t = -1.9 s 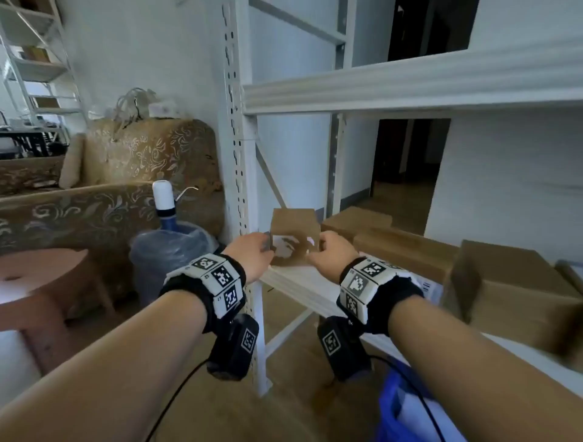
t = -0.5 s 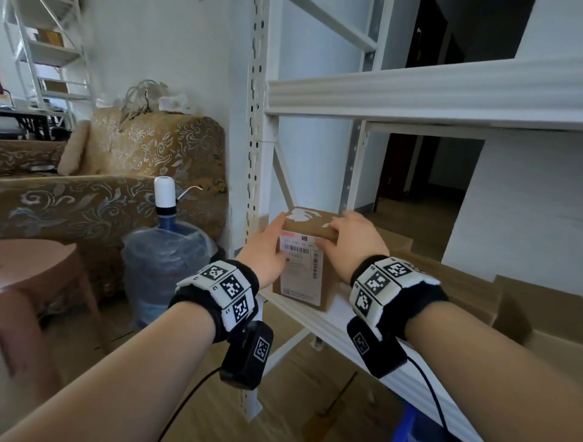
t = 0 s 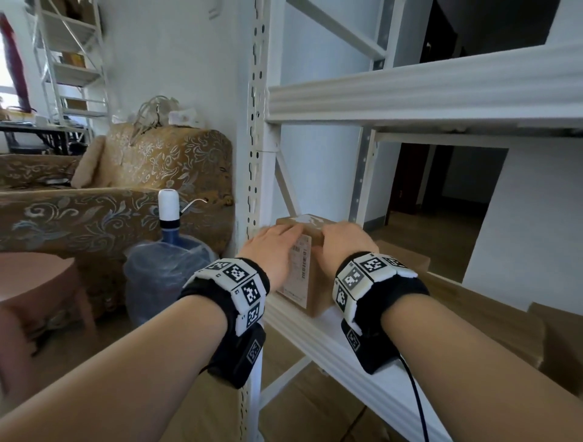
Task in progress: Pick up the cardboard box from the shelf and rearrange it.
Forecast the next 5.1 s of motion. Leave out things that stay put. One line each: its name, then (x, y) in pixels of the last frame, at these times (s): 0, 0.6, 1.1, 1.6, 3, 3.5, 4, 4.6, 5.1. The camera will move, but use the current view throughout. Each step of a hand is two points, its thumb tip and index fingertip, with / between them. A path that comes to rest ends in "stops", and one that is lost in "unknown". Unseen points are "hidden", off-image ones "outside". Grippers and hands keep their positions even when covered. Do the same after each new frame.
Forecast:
small cardboard box with red-marked label: (305, 266) (302, 259) (306, 258) (318, 258) stops
small cardboard box with red-marked label: (403, 256) (403, 256) (403, 256) (403, 256) (398, 284) (398, 283) (375, 297) (405, 305) (398, 315)
left hand: (284, 250)/(300, 216) (277, 243)/(299, 213) (278, 248)/(301, 214) (305, 263)/(326, 223) (313, 261)/(322, 220) (316, 256)/(331, 221) (325, 286)/(333, 273) (353, 283)/(331, 235) (347, 287)/(339, 255)
right hand: (318, 237)/(323, 239) (314, 230)/(317, 233) (309, 248)/(323, 216) (392, 319)/(392, 281) (375, 296)/(386, 283) (367, 296)/(377, 279) (379, 307)/(369, 280) (402, 303)/(408, 228) (377, 282)/(393, 253)

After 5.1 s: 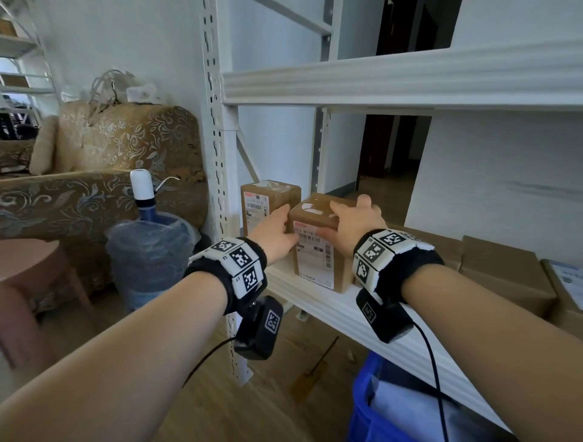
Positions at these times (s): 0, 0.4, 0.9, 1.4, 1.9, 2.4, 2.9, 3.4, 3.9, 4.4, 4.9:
small cardboard box with red-marked label: (322, 243) (312, 235) (306, 231) (305, 232) (305, 229) (307, 229) (324, 237) stops
small cardboard box with blue-marked label: (437, 248) (437, 248) (437, 248) (437, 248) (437, 248) (437, 248) (399, 265) (405, 273) (406, 279) (432, 284) (394, 280)
left hand: (297, 234)/(292, 212) (260, 208)/(266, 173) (254, 214)/(279, 183) (250, 214)/(280, 182) (254, 210)/(276, 180) (260, 212)/(276, 179) (320, 214)/(337, 193) (373, 278)/(374, 231) (383, 287)/(368, 238) (397, 290)/(377, 255) (367, 278)/(361, 260)
right hand: (317, 228)/(331, 207) (302, 217)/(317, 204) (297, 214)/(311, 203) (298, 215)/(313, 201) (297, 212)/(315, 195) (301, 202)/(322, 190) (381, 236)/(389, 238) (408, 272)/(385, 246) (422, 291)/(446, 237) (472, 273)/(467, 205) (406, 256)/(400, 231)

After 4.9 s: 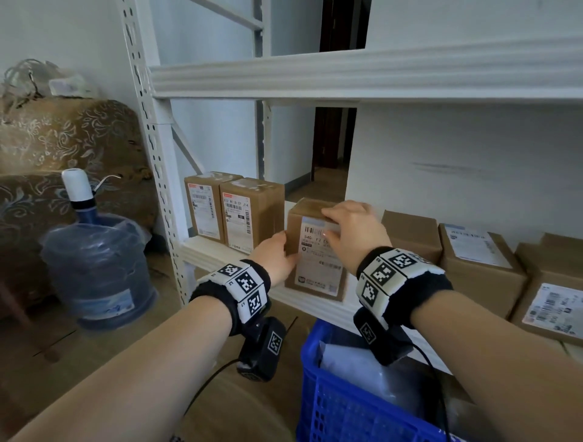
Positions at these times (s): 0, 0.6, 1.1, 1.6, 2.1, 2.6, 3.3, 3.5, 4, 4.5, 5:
small cardboard box with blue-marked label: (319, 249) (300, 232) (297, 231) (292, 230) (290, 229) (289, 228) (289, 226) (305, 229) stops
small cardboard box with blue-marked label: (413, 234) (413, 234) (413, 234) (413, 234) (413, 234) (413, 234) (413, 234) (413, 234) (385, 259) (385, 275) (392, 246)
left hand: (299, 250)/(295, 237) (251, 213)/(260, 175) (259, 207)/(267, 182) (258, 206)/(266, 182) (258, 206)/(265, 183) (255, 206)/(265, 181) (257, 204)/(266, 173) (275, 197)/(286, 168) (345, 216)/(357, 188) (390, 303)/(374, 270) (395, 243)/(369, 202)
right hand: (326, 227)/(322, 208) (297, 214)/(298, 198) (292, 214)/(294, 199) (290, 211)/(292, 198) (290, 213)/(291, 199) (290, 216)/(295, 198) (294, 213)/(304, 185) (342, 217)/(354, 203) (389, 263)/(386, 241) (412, 308)/(409, 249) (414, 273)/(428, 204)

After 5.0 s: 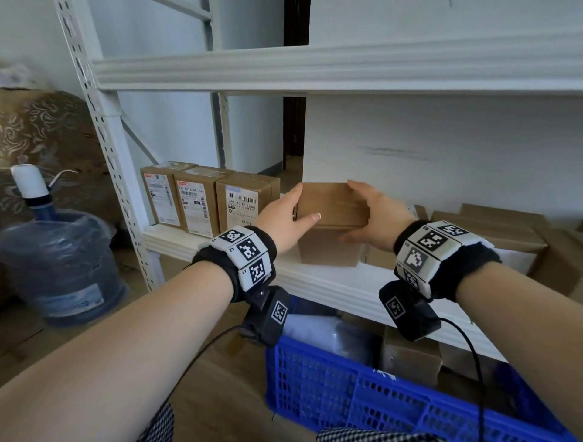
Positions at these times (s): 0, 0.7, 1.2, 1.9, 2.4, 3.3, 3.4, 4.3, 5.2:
small cardboard box with blue-marked label: (332, 221) (330, 236) (329, 235) (295, 223) (289, 221) (286, 219) (285, 219) (286, 217) (295, 218)
left hand: (320, 214)/(301, 181) (310, 212)/(311, 187) (314, 227)/(305, 190) (248, 199)/(256, 163) (240, 202)/(260, 174) (236, 204)/(260, 175) (236, 203)/(259, 175) (238, 204)/(256, 173) (314, 209)/(326, 181)
right hand: (335, 238)/(349, 180) (348, 206)/(340, 205) (329, 218)/(325, 200) (291, 205)/(291, 195) (286, 205)/(287, 194) (284, 205)/(289, 190) (285, 205)/(289, 189) (288, 206)/(289, 185) (392, 221)/(390, 187)

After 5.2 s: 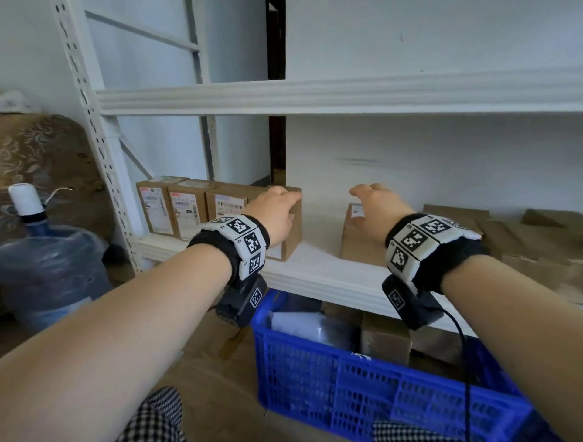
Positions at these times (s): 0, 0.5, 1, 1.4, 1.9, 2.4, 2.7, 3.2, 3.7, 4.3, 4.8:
small cardboard box with blue-marked label: (363, 237) (363, 237) (363, 237) (367, 230) (360, 243) (357, 235) (354, 235) (349, 242) (326, 233) (314, 229) (312, 229)
left hand: (290, 210)/(300, 187) (361, 232)/(365, 207) (349, 231)/(354, 212) (353, 230)/(354, 217) (344, 236)/(334, 230) (343, 260)/(334, 236) (344, 263)/(326, 209) (339, 267)/(324, 215) (285, 211)/(284, 182) (285, 214)/(286, 187) (282, 215)/(285, 187)
right hand: (353, 217)/(352, 190) (431, 255)/(432, 224) (386, 245)/(383, 229) (379, 237)/(390, 229) (368, 234)/(381, 248) (364, 266)/(386, 246) (368, 265)/(400, 203) (357, 241)/(370, 206) (327, 222)/(328, 200) (312, 214)/(317, 202) (311, 211)/(314, 200)

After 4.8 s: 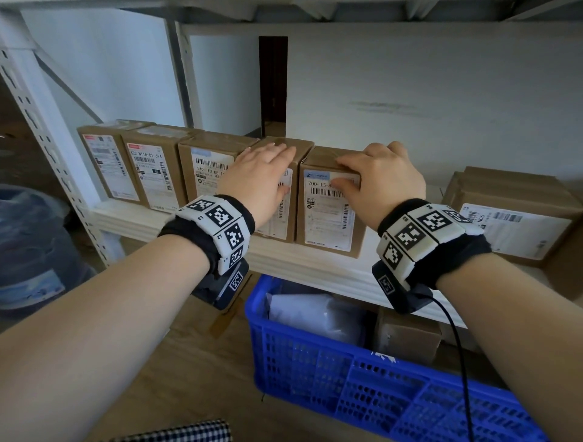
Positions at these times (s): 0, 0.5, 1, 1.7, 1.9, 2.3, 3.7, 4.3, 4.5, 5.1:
small cardboard box with blue-marked label: (332, 201) (330, 201) (331, 201) (335, 201) (344, 189) stops
small cardboard box with white label: (510, 221) (510, 221) (510, 221) (510, 221) (510, 221) (510, 221) (490, 219) (502, 210) (475, 233) (458, 227)
left hand: (288, 180)/(292, 138) (285, 180)/(292, 138) (283, 179)/(291, 136) (298, 173)/(302, 119) (334, 172)/(342, 115) (464, 212)/(474, 161) (460, 216)/(434, 179) (491, 184)/(479, 137) (507, 192)/(524, 156) (447, 181)/(462, 125)
right hand: (333, 176)/(336, 158) (332, 177)/(337, 162) (331, 179)/(342, 160) (362, 184)/(369, 149) (398, 192)/(407, 154) (525, 243)/(521, 215) (522, 244)/(530, 197) (530, 241)/(549, 199) (499, 261)/(505, 239) (485, 218)/(493, 175)

